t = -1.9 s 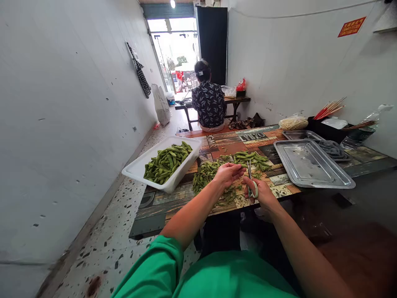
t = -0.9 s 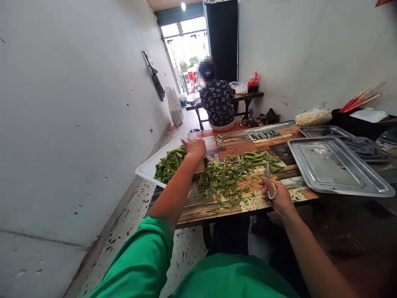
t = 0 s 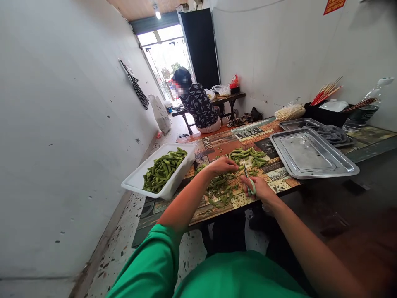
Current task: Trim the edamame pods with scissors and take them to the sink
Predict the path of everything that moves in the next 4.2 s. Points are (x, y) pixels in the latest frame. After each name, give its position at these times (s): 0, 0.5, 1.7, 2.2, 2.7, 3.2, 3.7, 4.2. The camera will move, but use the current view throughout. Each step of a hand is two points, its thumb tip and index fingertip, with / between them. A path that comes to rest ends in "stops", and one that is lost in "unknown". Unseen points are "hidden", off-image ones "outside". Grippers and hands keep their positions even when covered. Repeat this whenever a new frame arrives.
scissors with pale green handles: (249, 181) (245, 188) (239, 183) (240, 183) (257, 176) (254, 178) (243, 185) (245, 184)
green edamame pod: (238, 168) (232, 174) (231, 170) (228, 173) hidden hidden hidden hidden
green edamame pod: hidden hidden hidden hidden hidden (238, 163) (234, 170) (233, 166)
left hand: (240, 170)/(237, 172) (232, 176)/(231, 175) (231, 170)/(226, 170) (230, 167)/(223, 168) (221, 154)/(220, 155) (240, 161)/(239, 161) (237, 171)/(233, 171) (236, 168)/(231, 168)
right hand: (237, 177)/(243, 186) (233, 183)/(241, 190) (229, 177)/(233, 187) (229, 178)/(235, 188) (251, 167)/(249, 176) (246, 171)/(246, 180) (230, 182)/(238, 188) (232, 180)/(239, 187)

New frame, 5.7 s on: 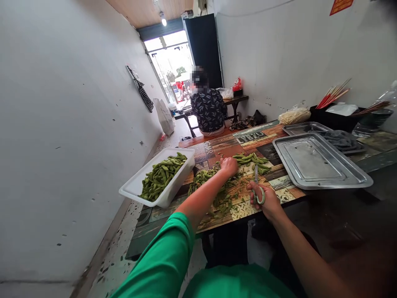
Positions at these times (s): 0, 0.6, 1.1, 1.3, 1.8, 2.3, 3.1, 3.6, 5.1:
scissors with pale green handles: (257, 187) (245, 194) (243, 193) (246, 194) (242, 197) (254, 188) (253, 189) (246, 194) (256, 186)
green edamame pod: hidden (234, 175) (231, 173) (231, 174) (228, 181) hidden hidden hidden hidden
green edamame pod: hidden hidden hidden hidden hidden hidden (229, 165) (232, 183) hidden
left hand: (237, 168)/(237, 168) (236, 177)/(233, 177) (235, 173)/(230, 175) (235, 173)/(232, 176) (228, 181)/(226, 186) (216, 158)/(215, 159) (232, 168)/(231, 166) (233, 187)/(231, 183) (219, 153)/(221, 153)
right hand: (250, 181)/(248, 188) (232, 188)/(240, 196) (231, 188)/(237, 196) (231, 190)/(239, 194) (230, 195)/(240, 201) (245, 183)/(247, 189) (242, 183)/(245, 191) (232, 190)/(242, 199) (250, 179)/(247, 187)

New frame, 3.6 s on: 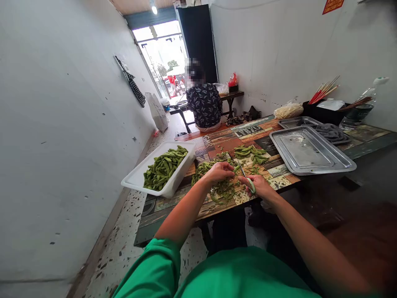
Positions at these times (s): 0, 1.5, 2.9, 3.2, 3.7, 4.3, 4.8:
scissors with pale green handles: (249, 180) (258, 173) (247, 184) (249, 183) (245, 186) (256, 174) (256, 177)
green edamame pod: hidden hidden (232, 160) (236, 167) (231, 172) hidden hidden
left hand: (235, 175)/(234, 172) (221, 144)/(222, 145) (240, 162)/(234, 164) (239, 165)/(237, 171) (234, 174)/(230, 181) (230, 150)/(233, 149) (241, 157)/(238, 161)
right hand: (236, 177)/(244, 185) (252, 167)/(248, 175) (236, 178)/(241, 188) (236, 181)/(241, 185) (233, 184)/(241, 190) (249, 169)/(247, 177) (244, 170)/(247, 180)

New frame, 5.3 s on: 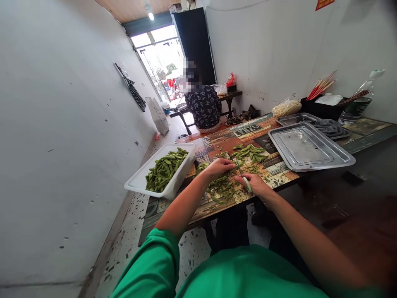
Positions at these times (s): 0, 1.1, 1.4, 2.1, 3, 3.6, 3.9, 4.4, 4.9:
scissors with pale green handles: (245, 181) (246, 179) (253, 175) (248, 177) (244, 179) (241, 180) (249, 175) (260, 172) (249, 176)
green edamame pod: hidden hidden hidden (238, 161) (233, 164) (225, 164) hidden hidden hidden
left hand: (239, 166)/(234, 170) (194, 147)/(194, 146) (215, 148)/(217, 149) (241, 162)/(237, 163) (233, 161)/(229, 163) (227, 161)/(223, 162) (179, 151)/(179, 148) (248, 153)/(245, 153) (242, 168)/(236, 168)
right hand: (232, 179)/(237, 183) (235, 174)/(239, 183) (246, 168)/(244, 177) (238, 172)/(243, 180) (234, 173)/(236, 181) (230, 175)/(235, 184) (242, 169)/(242, 178) (256, 162)/(251, 173) (237, 170)/(243, 179)

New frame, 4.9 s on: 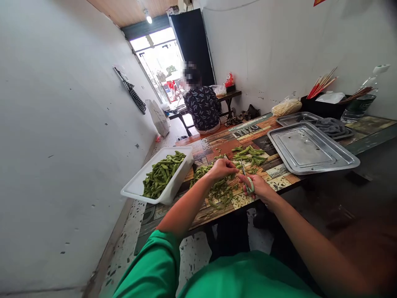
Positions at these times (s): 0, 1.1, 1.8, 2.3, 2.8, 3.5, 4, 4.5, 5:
scissors with pale green handles: (247, 180) (241, 186) (260, 175) (247, 181) (241, 185) (248, 184) (241, 183) (247, 179) (265, 173)
green edamame pod: (238, 169) (212, 160) hidden hidden hidden hidden hidden hidden hidden
left hand: (240, 172)/(234, 171) (212, 157)/(210, 159) (242, 160)/(244, 159) (237, 169)/(235, 167) (233, 175)/(230, 173) (234, 165)/(230, 167) (232, 170)/(228, 172) (185, 150)/(185, 147) (244, 157)/(246, 157)
right hand: (235, 174)/(241, 183) (228, 182)/(234, 189) (255, 166)/(252, 175) (234, 175)/(241, 184) (227, 180)/(235, 188) (234, 178)/(240, 186) (229, 174)/(233, 186) (237, 174)/(239, 182) (261, 166)/(256, 175)

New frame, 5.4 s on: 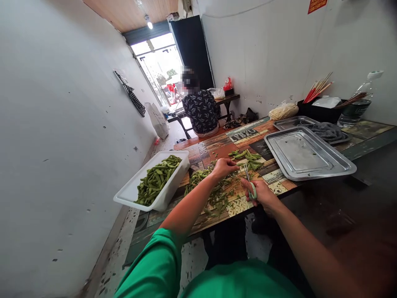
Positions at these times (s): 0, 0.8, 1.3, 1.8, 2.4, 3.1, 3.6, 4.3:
scissors with pale green handles: (251, 185) (240, 192) (243, 190) (238, 192) (247, 183) (255, 182) (241, 186) (235, 191)
green edamame pod: (239, 166) (231, 178) (224, 174) (227, 173) hidden hidden hidden hidden
green edamame pod: hidden hidden hidden hidden hidden (238, 156) (228, 174) (225, 173)
left hand: (240, 168)/(236, 167) (234, 179)/(228, 179) (229, 171)/(218, 172) (228, 170)/(216, 173) (170, 158)/(168, 156) (239, 158)/(239, 160) (230, 174)/(228, 182) (225, 169)/(219, 170)
right hand: (238, 179)/(245, 189) (225, 189)/(236, 196) (228, 186)/(236, 193) (225, 187)/(231, 196) (238, 179)/(243, 185) (248, 174)/(246, 183) (228, 180)/(233, 189) (225, 187)/(229, 196)

